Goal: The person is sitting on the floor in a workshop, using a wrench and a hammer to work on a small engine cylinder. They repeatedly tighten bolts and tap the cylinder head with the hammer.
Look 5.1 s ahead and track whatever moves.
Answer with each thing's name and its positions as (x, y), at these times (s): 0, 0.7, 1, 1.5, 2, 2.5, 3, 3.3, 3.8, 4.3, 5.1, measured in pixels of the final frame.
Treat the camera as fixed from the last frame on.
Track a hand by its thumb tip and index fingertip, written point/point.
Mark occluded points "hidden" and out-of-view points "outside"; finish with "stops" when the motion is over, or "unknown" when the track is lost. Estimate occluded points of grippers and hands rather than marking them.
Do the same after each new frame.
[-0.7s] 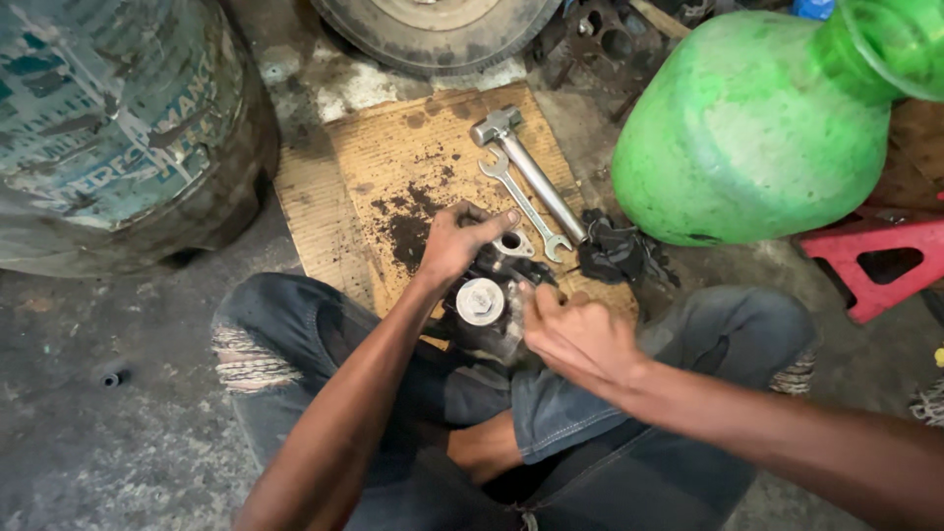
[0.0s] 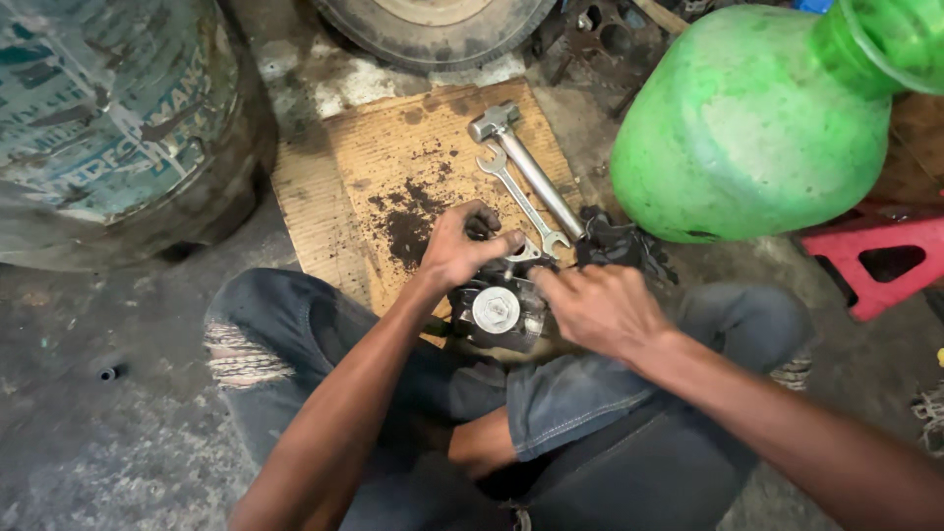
small engine cylinder head with round silver cap: (499, 302) (493, 270) (493, 262) (493, 266) (496, 270) (493, 264) (491, 269) (491, 265) (492, 265) (493, 263) (490, 271)
flat metal scraper blade: (529, 283) (498, 238) (495, 226) (528, 229) (503, 240) (501, 234) (513, 234) (505, 236) (505, 236) (503, 234) (495, 243)
left hand: (517, 242)/(493, 236) (490, 202)/(479, 214) (483, 194)/(474, 210) (483, 197)/(476, 212) (489, 204)/(478, 214) (481, 199)/(474, 210) (487, 202)/(479, 215) (484, 197)/(474, 215) (483, 200)/(473, 217) (481, 198)/(474, 214) (486, 207)/(475, 219)
right hand: (563, 294)/(542, 271) (534, 243)/(514, 237) (529, 230)/(517, 222) (540, 230)/(525, 226) (534, 243)/(525, 238) (527, 244)/(512, 236) stops

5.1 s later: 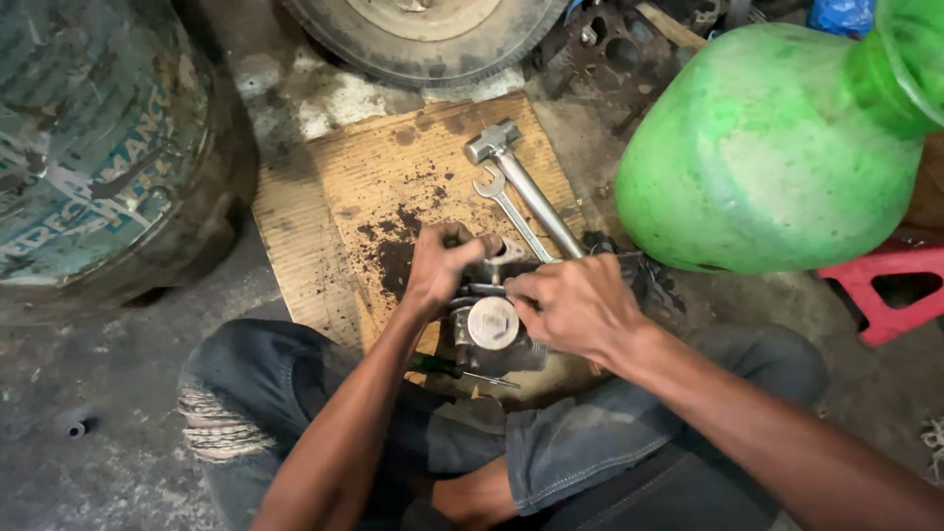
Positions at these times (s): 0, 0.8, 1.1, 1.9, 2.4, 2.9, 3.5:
small engine cylinder head with round silver cap: (496, 314) (492, 317) (497, 318) (498, 315) (497, 319) (497, 304) (512, 285)
flat metal scraper blade: (501, 291) (536, 283) (526, 292) (530, 294) (506, 294) (542, 276) (571, 229)
left hand: (492, 247)/(478, 255) (488, 250)/(481, 257) (492, 248)/(483, 254) (490, 246)/(477, 257) (495, 254)/(483, 256) (484, 235)/(475, 249) (490, 202)/(461, 214)
right hand: (532, 296)/(522, 284) (566, 292)/(550, 282) (560, 299)/(549, 290) (552, 310)/(534, 279) (534, 297)/(509, 287) (572, 288)/(557, 275) (574, 239)/(561, 210)

